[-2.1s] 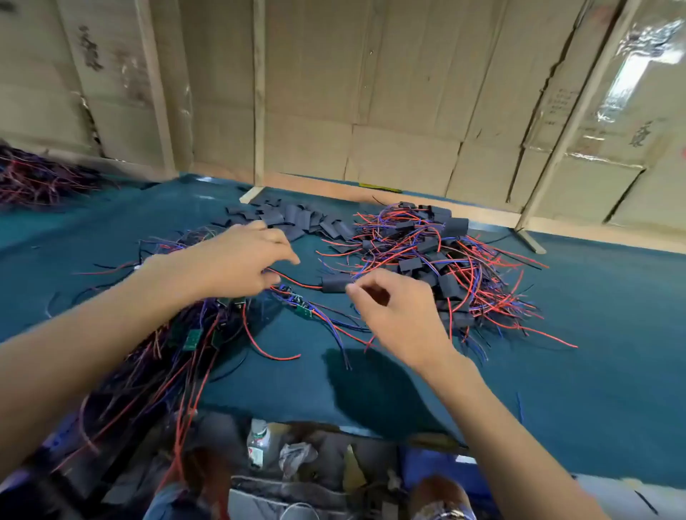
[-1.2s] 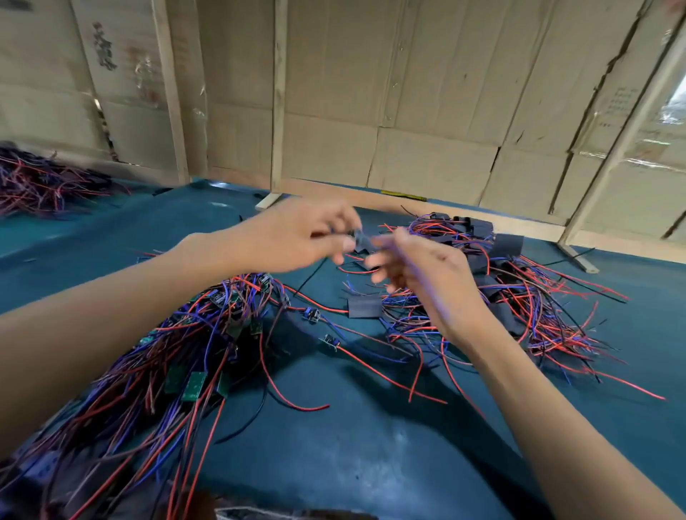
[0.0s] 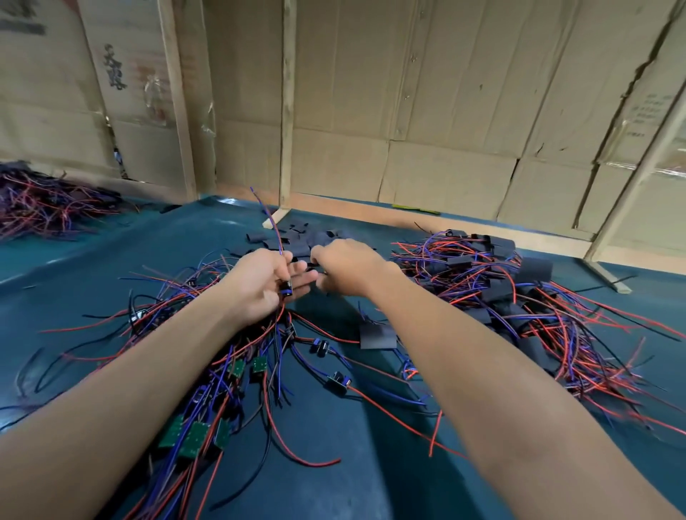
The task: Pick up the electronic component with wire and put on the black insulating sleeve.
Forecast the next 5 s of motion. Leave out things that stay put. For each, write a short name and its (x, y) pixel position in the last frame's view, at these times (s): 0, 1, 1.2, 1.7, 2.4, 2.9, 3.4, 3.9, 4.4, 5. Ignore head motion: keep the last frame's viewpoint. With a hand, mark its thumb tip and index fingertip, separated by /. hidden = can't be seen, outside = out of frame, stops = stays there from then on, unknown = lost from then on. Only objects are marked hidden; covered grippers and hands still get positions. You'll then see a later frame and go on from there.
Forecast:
small circuit board with wires: (285, 287) (407, 327) (427, 351) (430, 342) (418, 350) (442, 323) (452, 350) (454, 336) (468, 344) (512, 331)
black insulating sleeve: (316, 266) (477, 320) (480, 334) (477, 339) (510, 322) (504, 323) (501, 329) (505, 336) (472, 341) (502, 321)
left hand: (281, 283)/(290, 263) (391, 322)/(425, 296) (439, 349)/(455, 307) (425, 325)/(416, 330) (425, 356)/(426, 312) (411, 321)/(407, 320) (431, 333)/(424, 324) (414, 319)/(430, 314) (427, 323)/(442, 318) (431, 302)/(431, 302)
right hand: (324, 275)/(325, 263) (457, 338)/(460, 303) (460, 351)/(462, 313) (461, 358)/(462, 315) (483, 327)/(486, 315) (482, 340)/(488, 303) (488, 343)/(485, 305) (482, 344)/(480, 311) (455, 364)/(453, 315) (484, 327)/(486, 304)

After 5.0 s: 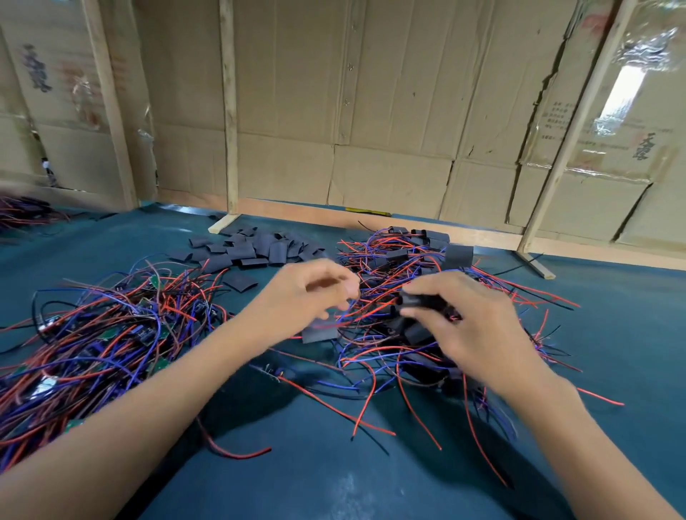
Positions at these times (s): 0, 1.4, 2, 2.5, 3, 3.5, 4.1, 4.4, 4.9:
small circuit board with wires: (273, 372) (273, 372) (273, 372) (275, 282) (327, 271) (333, 303) (339, 306) (343, 309) (346, 313)
black insulating sleeve: hidden (301, 255) (351, 322) (384, 290) (422, 272) (405, 291) (398, 305) (397, 309) (386, 313)
left hand: (357, 289)/(358, 288) (297, 285)/(296, 250) (338, 310)/(341, 266) (281, 296)/(283, 288) (327, 269)/(321, 271) (314, 303)/(335, 299) (332, 306)/(353, 294) (345, 299)/(343, 312) (351, 308)/(348, 318)
right hand: (407, 309)/(407, 286) (395, 310)/(385, 296) (369, 334)/(371, 313) (398, 305)/(396, 284) (433, 290)/(427, 264) (408, 310)/(412, 283) (406, 324)/(407, 294) (406, 328)/(405, 296) (394, 336)/(394, 302)

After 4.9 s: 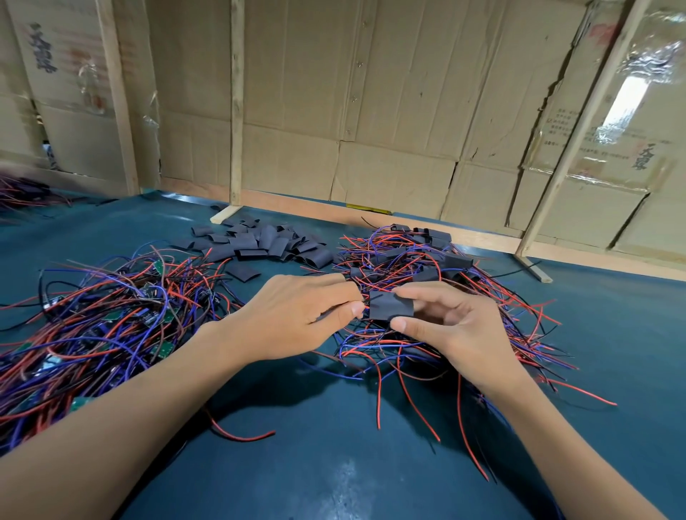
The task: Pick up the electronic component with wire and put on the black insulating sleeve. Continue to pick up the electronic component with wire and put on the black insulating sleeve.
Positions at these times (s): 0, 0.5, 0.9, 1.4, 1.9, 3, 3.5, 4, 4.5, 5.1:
small circuit board with wires: (352, 305) (353, 298) (350, 300) (347, 299) (349, 301) (360, 311) (340, 306) (352, 285) (351, 279) (354, 291)
black insulating sleeve: (390, 307) (394, 299) (394, 297) (394, 297) (390, 303) (394, 314) (443, 280) (422, 290) (396, 311) (408, 324)
left hand: (357, 299)/(352, 310) (351, 295)/(356, 298) (346, 301)/(359, 296) (341, 297)/(366, 288) (346, 296)/(359, 292) (364, 314)/(393, 271) (330, 305)/(329, 308) (350, 289)/(344, 296) (348, 289)/(339, 293) (352, 291)/(340, 313)
right hand: (398, 329)/(398, 295) (403, 318)/(403, 285) (403, 316)/(403, 282) (403, 317)/(402, 281) (398, 320)/(398, 289) (401, 316)/(403, 297) (446, 285)/(449, 267) (420, 307)/(427, 275) (413, 313)/(414, 301) (395, 339)/(398, 306)

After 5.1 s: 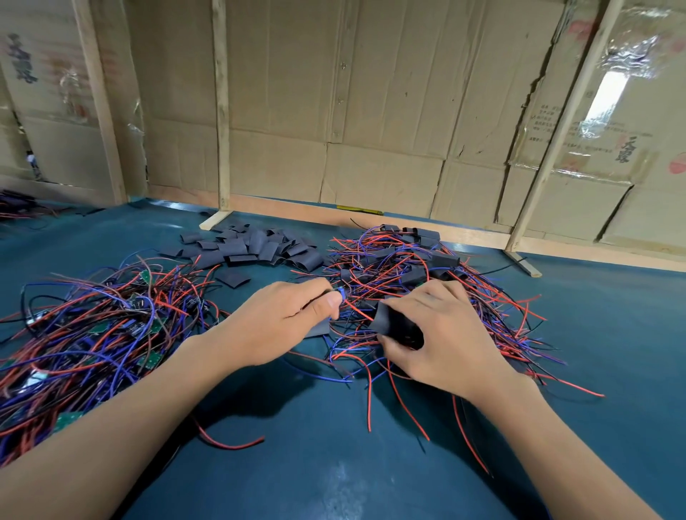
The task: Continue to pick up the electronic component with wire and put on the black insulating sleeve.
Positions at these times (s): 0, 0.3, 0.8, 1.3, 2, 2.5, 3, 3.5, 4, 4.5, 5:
small circuit board with wires: (339, 295) (350, 317) (351, 323) (422, 276) (443, 213) hidden hidden hidden hidden hidden hidden
black insulating sleeve: (397, 324) (371, 328) (365, 331) (426, 276) (446, 213) hidden hidden hidden hidden hidden hidden
small circuit board with wires: hidden hidden hidden (247, 338) (247, 338) (247, 338) (247, 338) (247, 334) (323, 336) (348, 300) (343, 301)
black insulating sleeve: hidden hidden hidden hidden (258, 248) (330, 274) (378, 279) (403, 272) (392, 272) (392, 268) (382, 272)
left hand: (338, 294)/(329, 316) (339, 314)/(338, 338) (351, 320)/(326, 342) (314, 244)/(310, 248) (265, 263)/(263, 234) (335, 252)/(345, 270) (234, 349)/(240, 310) (263, 356)/(269, 345) (340, 315)/(346, 320) (356, 285)/(377, 299) (347, 280)/(350, 314)
right hand: (384, 339)/(386, 307) (364, 345)/(360, 304) (358, 348)/(348, 310) (418, 284)/(418, 259) (442, 226)/(434, 222) (337, 285)/(334, 252) (365, 291)/(381, 269) (392, 275)/(405, 255) (389, 276)/(397, 269) (392, 276)/(397, 285) (380, 282)/(381, 277)

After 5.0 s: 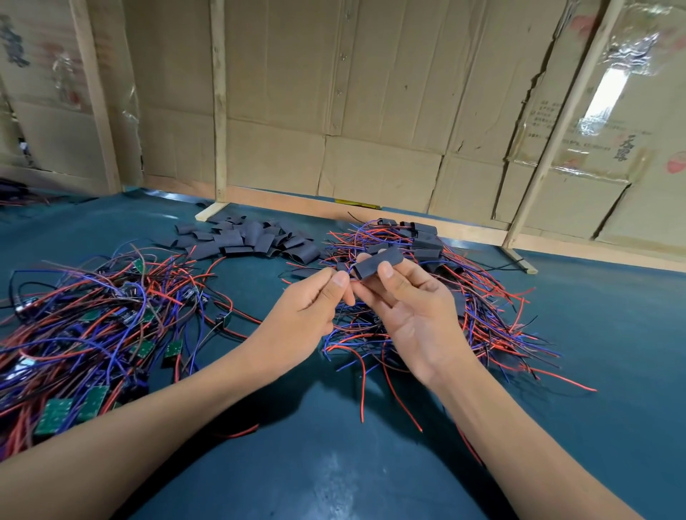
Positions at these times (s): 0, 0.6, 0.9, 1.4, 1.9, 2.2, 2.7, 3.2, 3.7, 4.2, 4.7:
small circuit board with wires: (339, 292) (335, 294) (332, 292) (339, 302) (339, 303) (343, 289) (347, 283) (454, 261) hidden hidden hidden
black insulating sleeve: (378, 263) (375, 268) (373, 271) (393, 268) (418, 253) (367, 273) (359, 275) (455, 263) hidden hidden hidden
small circuit board with wires: hidden hidden hidden hidden hidden hidden hidden (236, 328) (236, 328) (236, 328) (269, 283)
black insulating sleeve: hidden hidden hidden hidden hidden hidden hidden hidden hidden (316, 255) (347, 294)
left hand: (343, 270)/(346, 305) (341, 275)/(338, 308) (341, 271)/(347, 306) (359, 305)/(350, 311) (344, 307)/(331, 310) (347, 296)/(329, 303) (347, 291)/(324, 312) (286, 255)/(268, 241) (259, 259)/(278, 242) (319, 269)/(311, 256) (278, 309)/(226, 310)
right hand: (376, 274)/(377, 269) (374, 277)/(378, 280) (369, 281)/(371, 277) (391, 267)/(396, 259) (411, 255)/(428, 261) (367, 280)/(367, 273) (357, 287)/(367, 290) (446, 260)/(444, 274) (461, 249)/(473, 272) (367, 272)/(384, 249) (346, 306)/(340, 279)

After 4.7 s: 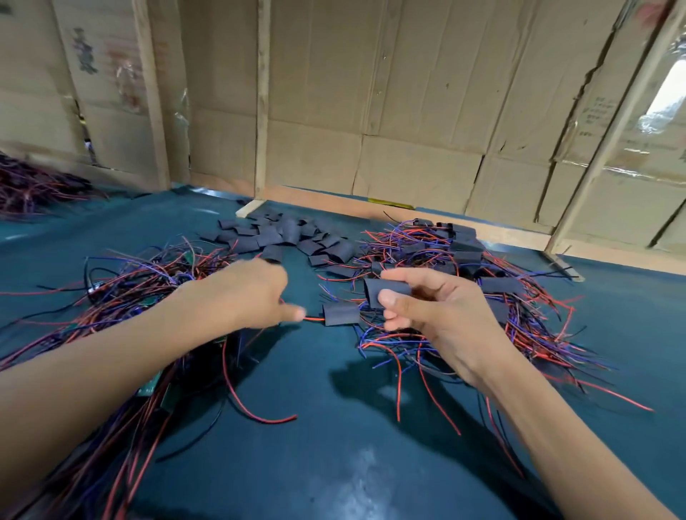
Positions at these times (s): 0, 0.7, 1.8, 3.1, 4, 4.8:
small circuit board with wires: (307, 279) (358, 214) (273, 212) (380, 262) (386, 251) (389, 254)
black insulating sleeve: (387, 293) (413, 263) (373, 303) (403, 280) (415, 271) (412, 274)
left hand: (316, 304)/(268, 303) (356, 205)/(366, 201) (263, 197)/(285, 203) (386, 246)/(399, 245) (378, 249)/(384, 238) (381, 250)/(384, 244)
right hand: (386, 304)/(380, 278) (412, 282)/(410, 254) (369, 330)/(366, 301) (389, 293)/(403, 277) (397, 289)/(419, 270) (394, 293)/(414, 272)

